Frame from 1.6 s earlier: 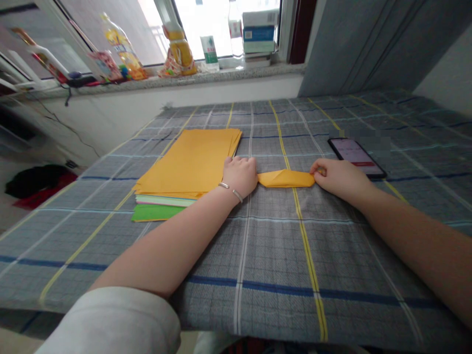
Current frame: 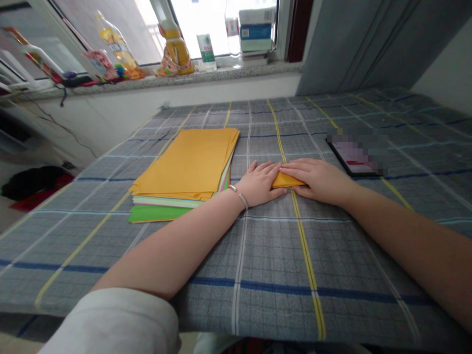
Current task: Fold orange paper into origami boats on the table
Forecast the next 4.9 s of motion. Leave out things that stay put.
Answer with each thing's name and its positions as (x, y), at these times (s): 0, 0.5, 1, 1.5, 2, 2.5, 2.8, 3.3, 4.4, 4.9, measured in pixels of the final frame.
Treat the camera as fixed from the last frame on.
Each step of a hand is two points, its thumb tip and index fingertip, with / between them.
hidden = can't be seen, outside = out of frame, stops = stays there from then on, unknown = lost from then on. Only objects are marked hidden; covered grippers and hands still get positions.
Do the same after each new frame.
left hand: (287, 191)/(284, 167) (286, 180)/(286, 171) (286, 181)/(282, 174) (285, 182)/(281, 175) (284, 188)/(285, 168) (274, 181)/(278, 166) (267, 177)/(269, 167) (271, 177)/(271, 166) (279, 189)/(283, 191) unknown
right hand: (292, 187)/(278, 171) (289, 179)/(283, 173) (289, 181)/(282, 176) (290, 182)/(282, 175) (299, 180)/(296, 172) (300, 181)/(301, 178) (303, 180)/(301, 181) (306, 175)/(300, 161) (295, 189)/(285, 190) (300, 190)/(291, 194)

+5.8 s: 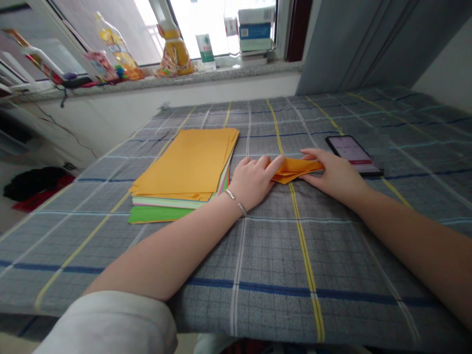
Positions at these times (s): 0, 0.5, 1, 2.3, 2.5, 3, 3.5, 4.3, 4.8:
orange paper boat: (291, 169) (290, 166) (287, 148) (291, 154) (291, 154) (291, 154) (294, 149) (296, 151) (297, 164)
left hand: (274, 176)/(281, 159) (265, 175)/(265, 169) (281, 152)/(280, 158) (298, 170)/(289, 162) (296, 168)/(286, 163) (296, 166)/(283, 162) (298, 169)/(292, 167) (286, 158)/(283, 162) (282, 175)/(280, 172)
right hand: (301, 173)/(298, 154) (307, 168)/(305, 156) (300, 159)/(295, 151) (299, 167)/(292, 159) (300, 166)/(295, 160) (299, 167)/(293, 160) (300, 165)/(296, 159) (303, 162)/(296, 157) (297, 170)/(298, 159)

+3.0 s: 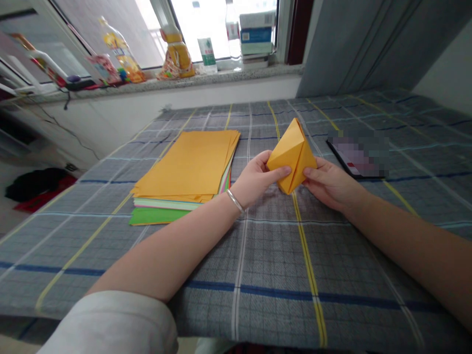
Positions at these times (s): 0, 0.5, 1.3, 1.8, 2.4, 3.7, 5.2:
orange paper boat: (293, 156) (296, 152) (298, 153) (298, 166) (294, 174) (290, 169) (297, 147)
left hand: (297, 168)/(285, 164) (300, 172)/(294, 169) (288, 160)/(285, 165) (283, 177)/(281, 174) (272, 183)/(281, 179) (261, 170)/(262, 169) (267, 177)/(271, 170)
right hand: (300, 169)/(295, 162) (302, 168)/(298, 161) (304, 165)/(297, 159) (298, 172)/(299, 161) (307, 164)/(301, 164) (317, 173)/(317, 174) (308, 165)/(306, 161)

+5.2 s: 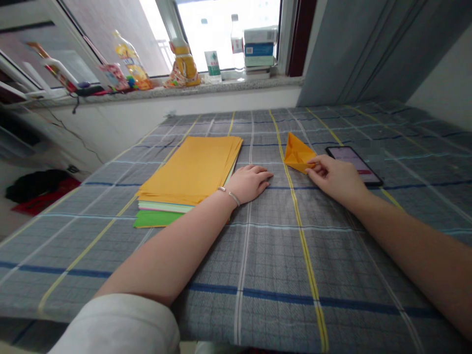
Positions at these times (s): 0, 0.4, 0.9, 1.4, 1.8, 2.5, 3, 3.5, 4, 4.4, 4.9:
orange paper boat: (298, 154) (306, 146) (312, 144) stops
orange paper sheet: (195, 168) (195, 168) (195, 168) (195, 168) (195, 168) (190, 162) (192, 160) (227, 164) (254, 171) (266, 184) (281, 194)
right hand: (308, 171)/(307, 167) (317, 155)/(317, 155) (320, 151)/(322, 155) (315, 153)/(323, 139) (292, 185)/(284, 179) (291, 185)/(283, 180) (291, 185)/(283, 181) (292, 184)/(285, 174) (285, 190)/(281, 189) (291, 191)/(289, 195) (320, 197)/(317, 198)

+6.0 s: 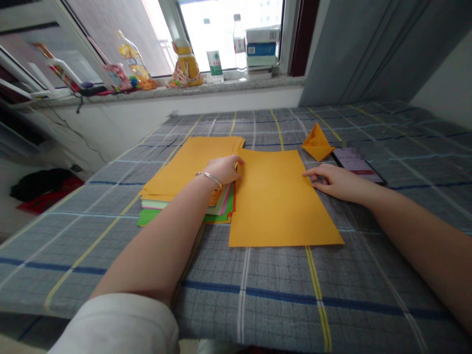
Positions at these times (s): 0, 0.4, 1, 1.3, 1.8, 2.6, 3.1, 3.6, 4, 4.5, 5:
orange paper sheet: (276, 194) (275, 193) (273, 186) (272, 181) (275, 177) (282, 173) (284, 177) (286, 179) (294, 192) (294, 191) (293, 187)
left hand: (237, 176)/(241, 164) (241, 174)/(244, 161) (248, 170)/(250, 163) (247, 155)/(255, 170) (244, 183)/(250, 166) (254, 173)/(248, 161) (260, 177)/(251, 159) (258, 170)/(253, 150) (263, 182)/(267, 164) (264, 174)/(269, 165) (263, 173)/(264, 164)
right hand: (312, 184)/(301, 177) (324, 203)/(300, 190) (305, 195)/(307, 199) (297, 188)/(314, 194) (303, 180)/(314, 189) (308, 174)/(314, 177) (313, 180)/(320, 182) (313, 182)/(320, 180) (313, 185)/(319, 186) (309, 174)/(315, 175) (314, 168)/(317, 159)

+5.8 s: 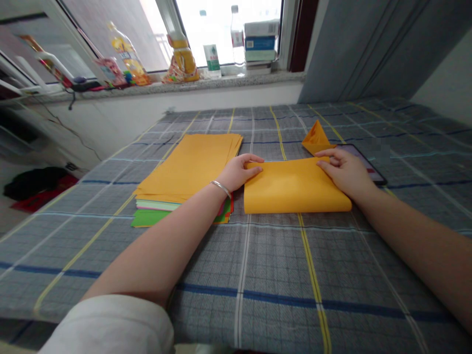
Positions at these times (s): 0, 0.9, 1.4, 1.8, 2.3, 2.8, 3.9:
left hand: (260, 170)/(262, 163) (256, 170)/(261, 168) (256, 171)/(263, 172) (258, 175)/(264, 176) (279, 190)/(264, 180) (284, 192)/(265, 175) (289, 198)/(285, 179)
right hand: (317, 162)/(314, 158) (311, 170)/(308, 168) stops

